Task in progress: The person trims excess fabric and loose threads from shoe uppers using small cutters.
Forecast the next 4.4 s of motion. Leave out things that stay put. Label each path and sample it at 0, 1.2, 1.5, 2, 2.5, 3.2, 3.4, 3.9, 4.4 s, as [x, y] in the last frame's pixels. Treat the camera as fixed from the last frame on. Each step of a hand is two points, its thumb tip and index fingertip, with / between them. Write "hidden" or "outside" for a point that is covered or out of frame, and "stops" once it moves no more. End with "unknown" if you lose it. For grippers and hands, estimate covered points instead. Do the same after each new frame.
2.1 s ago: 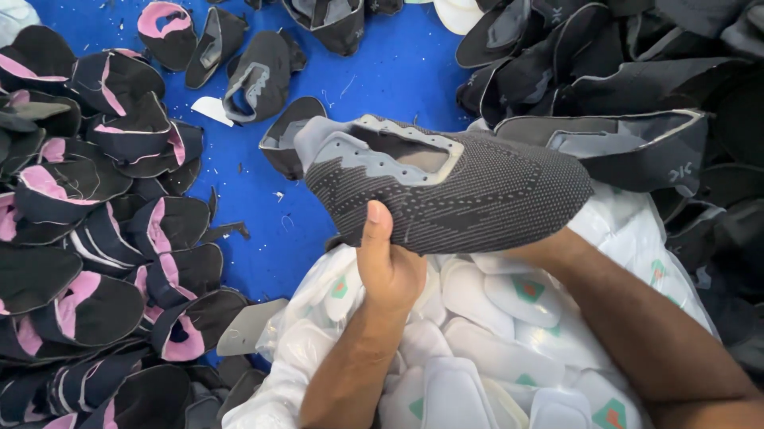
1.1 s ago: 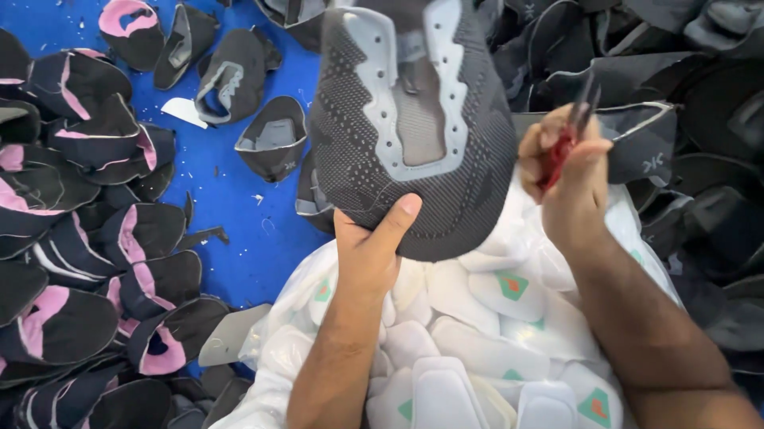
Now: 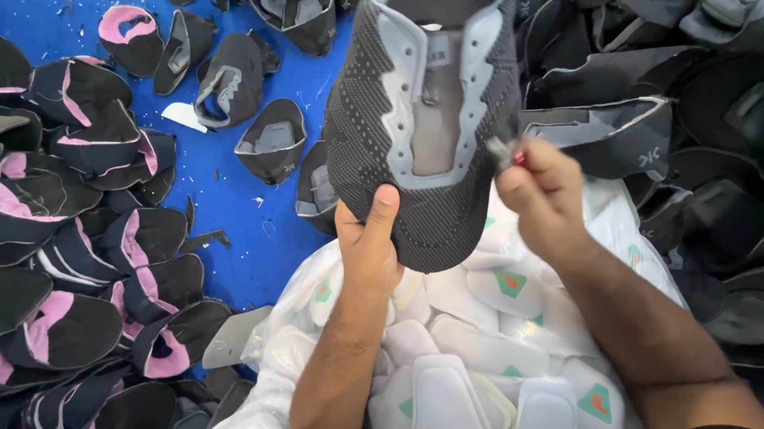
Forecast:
dark grey knit shoe upper: [424, 129] [424, 125] [436, 120] [436, 121] [447, 106] [356, 124] [353, 136] [382, 119] [380, 127]
red-handled thread snips: [506, 155] [472, 190] [476, 173] [553, 127] [475, 222] [470, 173] [454, 197] [454, 187] [464, 173]
left hand: [386, 193]/[389, 170] [432, 206]/[425, 185] [427, 205]/[420, 171] [423, 210]/[415, 167] [467, 262]/[447, 201] [358, 185]/[357, 157] [363, 184]/[360, 156] [399, 184]/[389, 164] [380, 183]/[378, 156]
right hand: [492, 184]/[501, 194] [457, 205]/[495, 202] [474, 192]/[489, 196] [511, 145]/[507, 137] [471, 222]/[452, 199] [485, 195]/[467, 192] [453, 210]/[462, 207] [442, 207]/[472, 200] [456, 190]/[472, 197]

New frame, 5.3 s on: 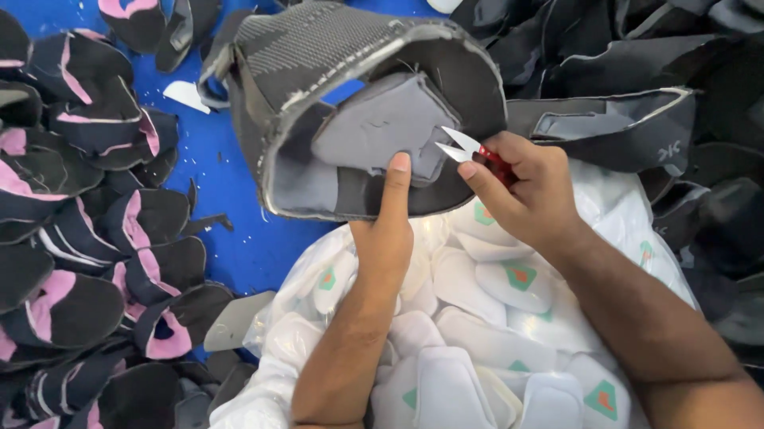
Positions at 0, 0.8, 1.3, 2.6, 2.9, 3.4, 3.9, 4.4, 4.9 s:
dark grey knit shoe upper: [372, 113] [374, 118] [387, 132] [419, 139] [424, 143] [454, 130] [418, 140] stops
red-handled thread snips: [477, 154] [484, 157] [518, 143] [476, 169] [478, 180] [495, 188] [502, 164] [466, 184] [471, 180]
left hand: [399, 162]/[383, 137] [389, 173]/[371, 139] [359, 187]/[366, 132] [391, 162]/[394, 146] [396, 166]/[401, 157] [421, 201]/[424, 192] [391, 176]/[382, 147] [389, 167]/[378, 135] [389, 164]/[379, 135]
right hand: [463, 171]/[480, 172] [487, 178]/[499, 178] [492, 148]/[490, 162] [455, 188]/[489, 169] [457, 200]/[489, 178] [457, 199]/[479, 183] [483, 182]/[501, 185] [450, 205]/[480, 184] [454, 198]/[489, 185]

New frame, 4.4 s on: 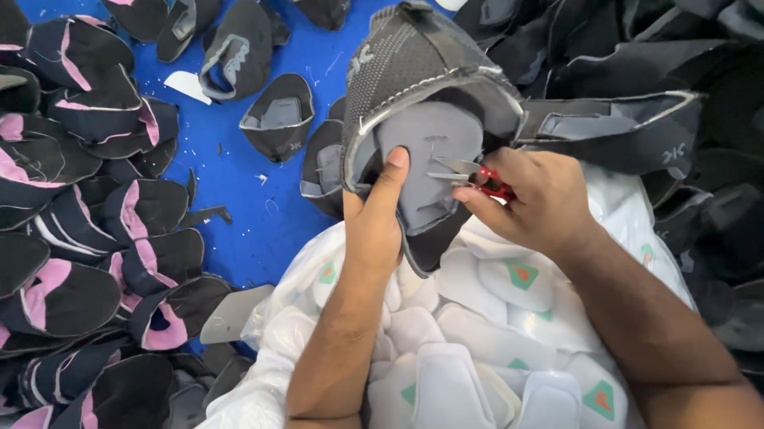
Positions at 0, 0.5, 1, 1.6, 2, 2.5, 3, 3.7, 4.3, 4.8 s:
dark grey knit shoe upper: [427, 131] [429, 129] [432, 125] [436, 134] [435, 129] [450, 128] [418, 133] [423, 146] [380, 118] [399, 138]
red-handled thread snips: [475, 178] [480, 173] [477, 170] [530, 151] [496, 153] [494, 162] [490, 167] [600, 121] [598, 102] [525, 148]
left hand: [397, 157]/[387, 126] [398, 155]/[387, 126] [401, 153]/[397, 124] [394, 156]/[404, 136] [396, 154]/[399, 131] [411, 162]/[426, 154] [381, 153]/[376, 126] [382, 150]/[391, 129] [364, 157]/[370, 137] [342, 157]/[386, 119]
right hand: [458, 198]/[489, 178] [462, 191]/[498, 179] [460, 191]/[500, 179] [518, 169]/[515, 185] [476, 170]/[506, 166] [477, 177]/[510, 174] [478, 184]/[506, 183] [589, 128]/[555, 145] [572, 91]/[532, 70] [490, 151]/[474, 141]

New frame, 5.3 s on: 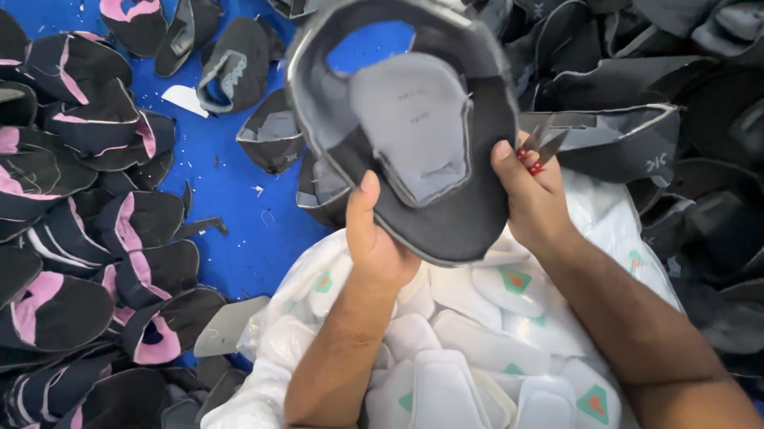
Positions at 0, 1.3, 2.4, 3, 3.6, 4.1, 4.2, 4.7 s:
dark grey knit shoe upper: [406, 129] [329, 128] [321, 123] [306, 122] [318, 128] [305, 145] [311, 148] [330, 129]
red-handled thread snips: [535, 153] [525, 181] [529, 171] [469, 179] [477, 168] [471, 162] [491, 150] [510, 173]
left hand: [363, 176]/[407, 139] [403, 183]/[362, 136] [391, 180]/[356, 127] [407, 193]/[364, 135] [418, 195]/[382, 148] stops
right hand: [498, 148]/[478, 142] [465, 191]/[486, 152] [555, 151]/[511, 169] [482, 185]/[474, 209] [488, 182]/[479, 192] [496, 172]/[484, 200] [514, 165]/[494, 197] [522, 155]/[498, 185]

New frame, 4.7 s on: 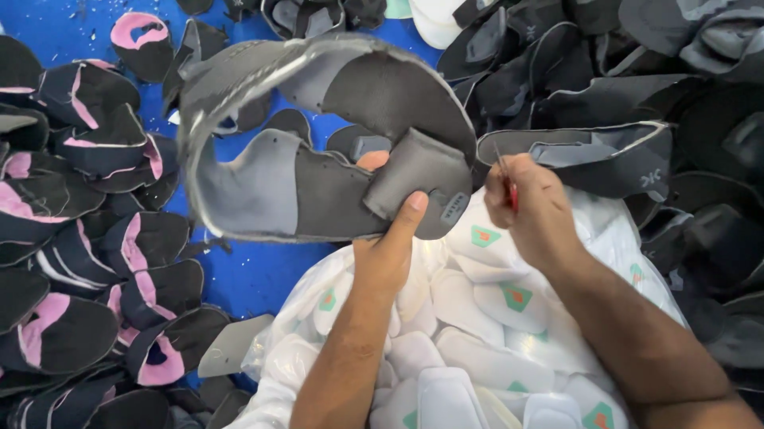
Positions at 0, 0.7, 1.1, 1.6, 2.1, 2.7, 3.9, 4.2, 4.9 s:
dark grey knit shoe upper: [328, 141] [311, 141] [339, 135] [306, 142] [305, 151] [331, 146] [351, 156] [336, 153] [352, 152]
red-handled thread snips: [507, 179] [464, 202] [460, 208] [484, 199] [462, 211] [465, 205] [457, 216] [458, 209] [461, 202]
left hand: [416, 199]/[382, 159] [399, 193]/[361, 149] [396, 191]/[385, 156] [369, 187]/[356, 155] [385, 195]/[360, 159] [379, 181]/[360, 146] [394, 191]/[380, 148] [382, 187]/[364, 146] [391, 189]/[379, 149]
right hand: [518, 161]/[496, 192] [457, 220]/[473, 210] [452, 228]/[471, 206] [478, 212]/[488, 204] [451, 230]/[475, 214] [459, 217]/[477, 194] [447, 236]/[470, 211] [446, 229]/[472, 205] [462, 221]/[481, 214]

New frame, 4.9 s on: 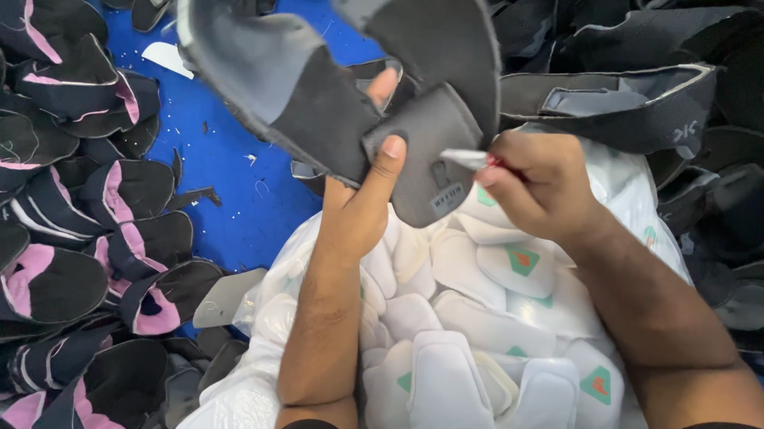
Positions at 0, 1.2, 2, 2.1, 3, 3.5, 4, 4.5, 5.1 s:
dark grey knit shoe upper: [352, 95] [327, 121] [275, 126] [284, 124] [324, 106] [348, 105] [427, 89] [423, 90] [516, 53]
red-handled thread snips: [477, 160] [513, 159] [512, 138] [497, 125] [512, 117] [604, 85] [603, 63] [593, 101] [639, 113]
left hand: [398, 142]/[385, 92] [458, 168]/[437, 127] [387, 138]/[331, 105] [395, 137]/[340, 113] [430, 150]/[373, 109] [441, 160]/[401, 108] [440, 151]/[438, 124] [453, 165]/[427, 116] [445, 160]/[366, 85]
right hand: [478, 182]/[501, 174] [489, 166]/[493, 142] [505, 149]/[511, 140] [498, 144]/[507, 139] [507, 139]/[511, 141] [562, 119]/[551, 110] [619, 97]/[558, 72] [549, 123]/[532, 112] [570, 118]/[588, 127]

